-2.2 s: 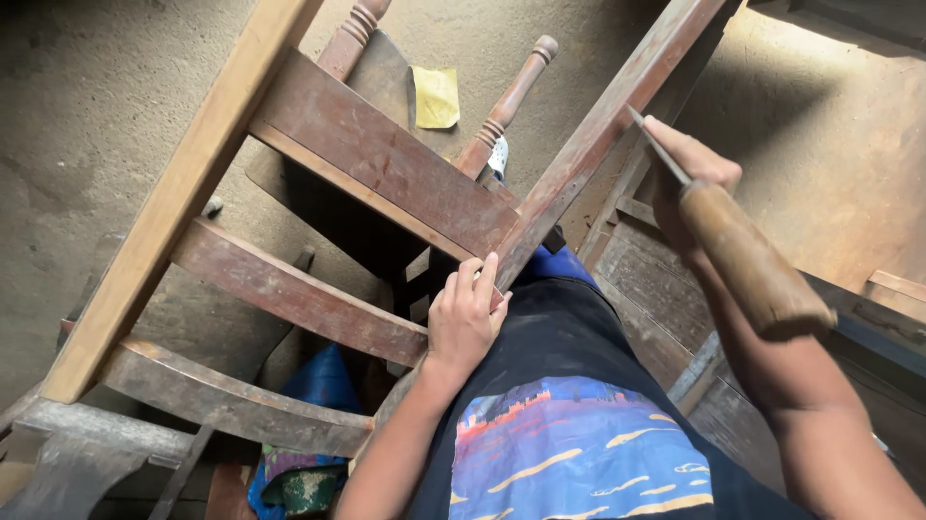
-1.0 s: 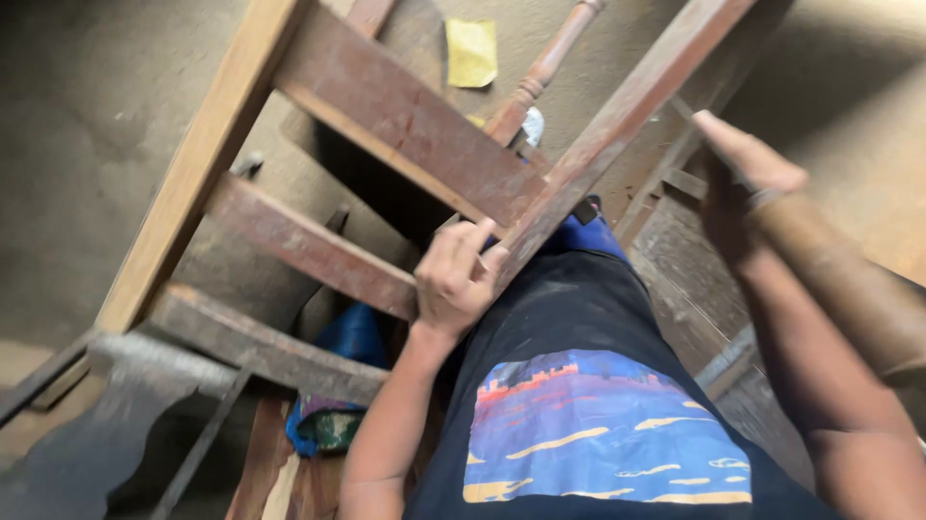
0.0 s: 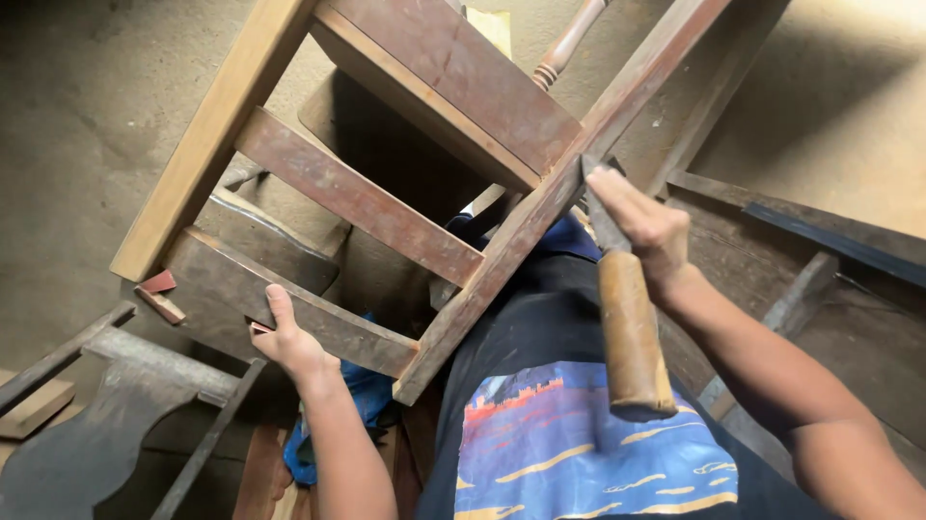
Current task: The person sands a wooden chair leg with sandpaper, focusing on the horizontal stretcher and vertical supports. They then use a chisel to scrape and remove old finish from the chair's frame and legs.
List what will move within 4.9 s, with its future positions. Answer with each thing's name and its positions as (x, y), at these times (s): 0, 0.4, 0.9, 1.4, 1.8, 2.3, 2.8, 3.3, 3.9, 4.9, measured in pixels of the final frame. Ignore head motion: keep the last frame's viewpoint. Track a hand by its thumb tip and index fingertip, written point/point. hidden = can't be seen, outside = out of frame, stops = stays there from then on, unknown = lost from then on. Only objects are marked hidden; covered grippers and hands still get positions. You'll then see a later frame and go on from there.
wooden-handled scraping blade: (625, 289) (698, 265) (673, 316) (646, 348) (620, 368) (620, 317) (635, 305) (645, 290) (701, 286) (756, 206)
right hand: (596, 208)/(587, 183) (602, 182)/(602, 162) (602, 229)/(600, 191) (602, 204)/(596, 195) (623, 176)/(617, 160) (576, 242)/(568, 210) (581, 245)/(576, 202) (601, 213)/(592, 186) (591, 230)/(582, 211) (662, 126)/(661, 109)

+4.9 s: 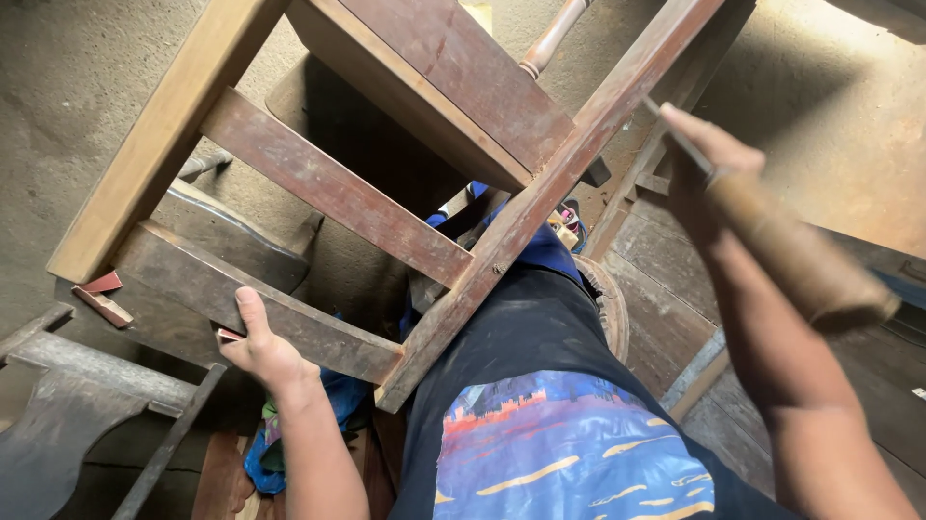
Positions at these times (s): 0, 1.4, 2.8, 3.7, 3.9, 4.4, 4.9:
reddish-brown wooden slat-back chair: (405, 108) (404, 105) (409, 100) (424, 98) (421, 106) (402, 150) (358, 208)
wooden-handled scraping blade: (752, 209) (699, 261) (712, 207) (844, 100) (776, 152) (748, 209) (531, 440)
left hand: (241, 288)/(221, 289) (242, 297)/(224, 296) (246, 293)/(234, 292) (261, 288)/(247, 287) (256, 296)/(241, 290) (243, 307)/(230, 295) (243, 313)/(270, 301)
right hand: (662, 126)/(659, 108) (643, 177)/(625, 153) (674, 134)/(642, 111) (802, 18)/outside (744, 84)/(741, 48) (672, 156)/(680, 136) (494, 367)/(492, 332)

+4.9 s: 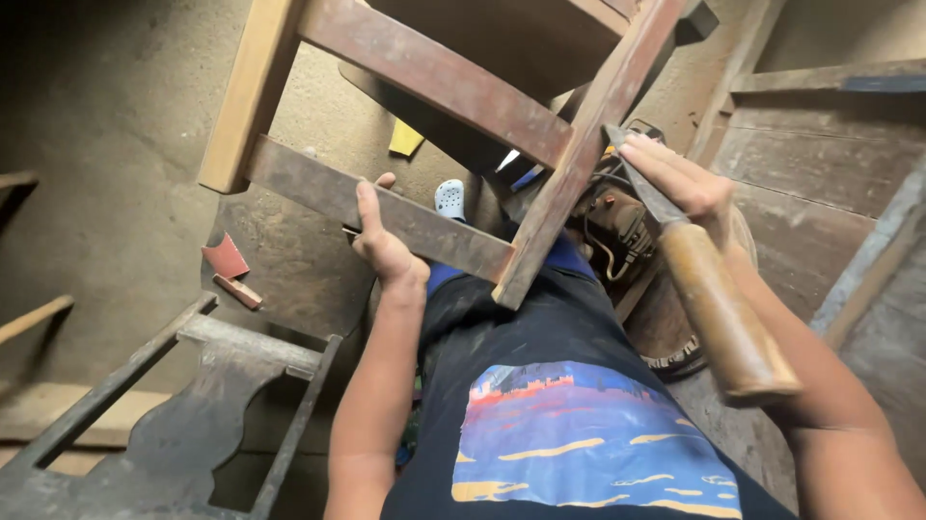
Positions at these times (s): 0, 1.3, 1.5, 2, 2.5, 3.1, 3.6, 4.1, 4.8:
reddish-brown wooden slat-back chair: (456, 58) (389, 180) (382, 186) (386, 197) (389, 200) (395, 195) (400, 197) (414, 170) (409, 154)
wooden-handled scraping blade: (694, 263) (620, 395) (536, 486) (561, 479) (553, 469) (537, 497) (531, 492) (693, 358) (653, 345)
left hand: (362, 190)/(383, 183) (344, 213)/(365, 204) (341, 215)/(363, 205) (344, 213)/(365, 205) (346, 213)/(363, 202) (347, 210)/(365, 201) (349, 217)/(372, 209) (354, 211)/(376, 210) (357, 199)/(354, 206)
right hand: (634, 189)/(625, 152) (574, 327)/(549, 286) (493, 415)/(486, 375) (537, 408)/(517, 351) (505, 380)/(503, 347) (498, 425)/(493, 371) (492, 416)/(484, 382) (598, 284)/(606, 276) (566, 253)/(553, 236)

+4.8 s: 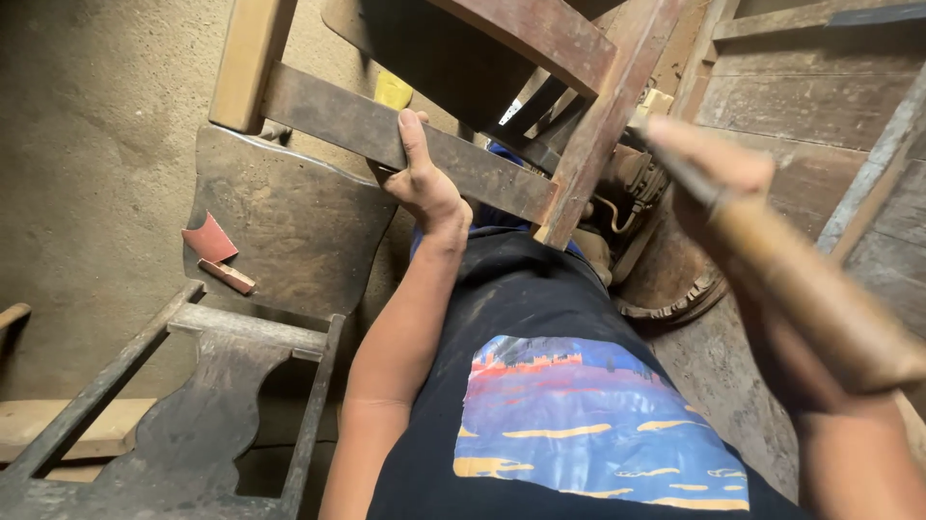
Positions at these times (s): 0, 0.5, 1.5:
wooden-handled scraping blade: (760, 238) (731, 288) (687, 347)
left hand: (405, 114)/(399, 126) (403, 107)/(399, 121) (402, 112)/(421, 113)
right hand: (648, 155)/(633, 137) (621, 195)/(612, 168) (621, 252)/(597, 228)

